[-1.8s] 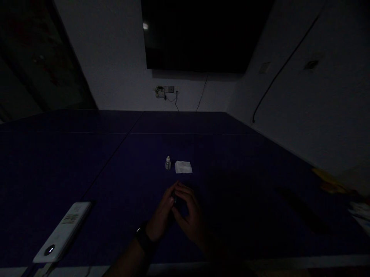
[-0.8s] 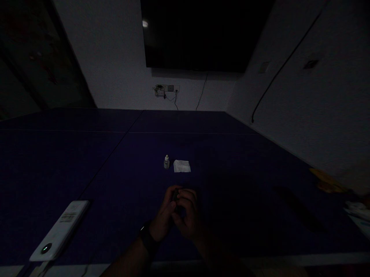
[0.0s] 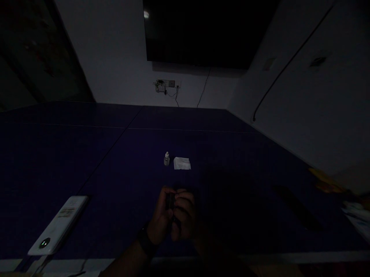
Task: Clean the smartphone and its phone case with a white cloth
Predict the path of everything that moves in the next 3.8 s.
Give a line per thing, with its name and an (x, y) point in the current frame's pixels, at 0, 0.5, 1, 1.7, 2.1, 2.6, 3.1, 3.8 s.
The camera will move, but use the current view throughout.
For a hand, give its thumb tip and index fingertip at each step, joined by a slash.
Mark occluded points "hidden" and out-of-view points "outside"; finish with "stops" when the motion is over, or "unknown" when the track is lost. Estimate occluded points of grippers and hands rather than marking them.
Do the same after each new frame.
blue smartphone: (175, 208) (183, 210) (190, 199) (188, 197) stops
white phone case: (170, 202) (170, 209) (170, 213) (158, 195) (159, 195) (160, 196) (159, 197) (161, 191)
left hand: (173, 209)/(176, 195) (167, 222)/(172, 195) (169, 201)/(168, 200) (157, 178)/(157, 179) (158, 183)/(155, 180) (158, 185)/(155, 179) (144, 181)/(142, 177) (174, 201)/(160, 185)
right hand: (172, 223)/(170, 218) (176, 224)/(179, 199) (193, 188)/(192, 178) (186, 182)/(186, 178) (184, 181)/(187, 182) (184, 183)/(188, 184) (186, 164)/(188, 160) (167, 155)/(168, 151)

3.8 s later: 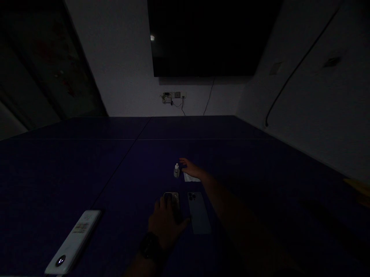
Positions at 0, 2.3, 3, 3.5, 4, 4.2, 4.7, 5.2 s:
white phone case: (172, 206) (174, 214) stops
white cloth: (191, 178) (194, 172) (193, 178) (188, 186) (190, 180) (190, 178) (188, 184) (196, 174)
left hand: (187, 218)/(171, 199) (186, 177)/(185, 174) (182, 172)/(183, 173) (190, 183)/(190, 176) (190, 178)/(189, 173) (188, 176)/(182, 171) (188, 176)/(187, 176) (173, 162)/(172, 160)
right hand: (177, 167)/(177, 162) (198, 167)/(196, 165) (200, 169)/(202, 168) (194, 173)/(193, 165) (192, 171)/(191, 173) (194, 169)/(192, 171) (191, 177)/(189, 176) (201, 172)/(200, 171)

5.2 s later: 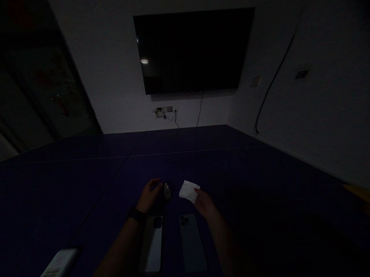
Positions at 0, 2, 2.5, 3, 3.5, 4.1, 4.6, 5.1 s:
white phone case: (152, 243) (152, 243) (152, 243) (152, 243) (152, 243) (153, 244) (154, 239) (159, 232)
white dropper cap: (166, 185) (182, 175) (182, 177) (164, 173) (164, 186) (165, 188) stops
left hand: (161, 181)/(161, 179) (183, 176)/(181, 173) (182, 174)/(180, 170) (165, 173)/(163, 170) (165, 184)/(164, 180) (161, 203)/(156, 198) (163, 249)/(148, 234) (167, 235)/(168, 223)

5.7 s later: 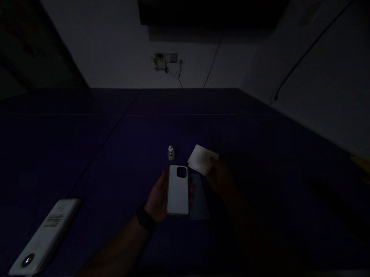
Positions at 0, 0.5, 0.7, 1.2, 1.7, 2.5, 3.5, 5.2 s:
white phone case: (178, 190) (180, 195) (182, 194) (180, 194) (178, 191) (178, 194) (183, 201) hidden
white cloth: (202, 159) (177, 175) (182, 175) (179, 178) (182, 180) (181, 193) (182, 186) (184, 185)
left hand: (166, 170)/(185, 172) (171, 175)/(186, 174) (170, 175)/(185, 173) (169, 175)/(184, 172) (165, 175)/(181, 173) (166, 178)/(184, 180) (171, 183)/(185, 183) unknown
right hand: (209, 158)/(207, 157) (180, 191)/(168, 182) (180, 190)/(169, 178) (180, 194)/(169, 183) (182, 197)/(168, 189) (184, 212)/(169, 203) (185, 196)/(174, 187) (189, 182)/(187, 189)

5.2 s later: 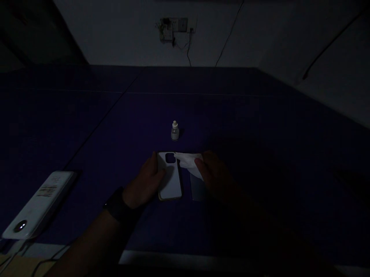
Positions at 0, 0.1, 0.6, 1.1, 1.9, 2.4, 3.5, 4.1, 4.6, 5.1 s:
white cloth: (190, 163) (193, 159) (173, 162) (173, 161) (174, 160) (173, 164) (171, 168) stops
right hand: (195, 160)/(192, 168) (198, 156)/(198, 166) (174, 176)/(166, 173) (176, 175)/(166, 169) (176, 174)/(165, 168) (175, 176)/(164, 173) stops

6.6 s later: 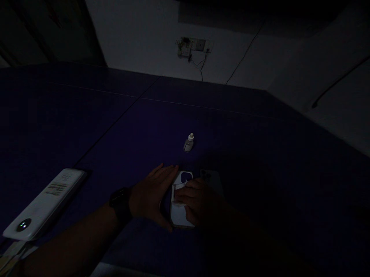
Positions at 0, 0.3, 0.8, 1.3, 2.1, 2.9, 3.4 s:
white cloth: (179, 194) (178, 192) (185, 191) (192, 190) (186, 190) (185, 198) (180, 203)
right hand: (185, 204)/(175, 201) (186, 205)/(174, 201) (191, 203)/(179, 199) (192, 205)/(187, 201) (188, 207)/(188, 199) (187, 210)/(188, 204) (179, 236)/(173, 204)

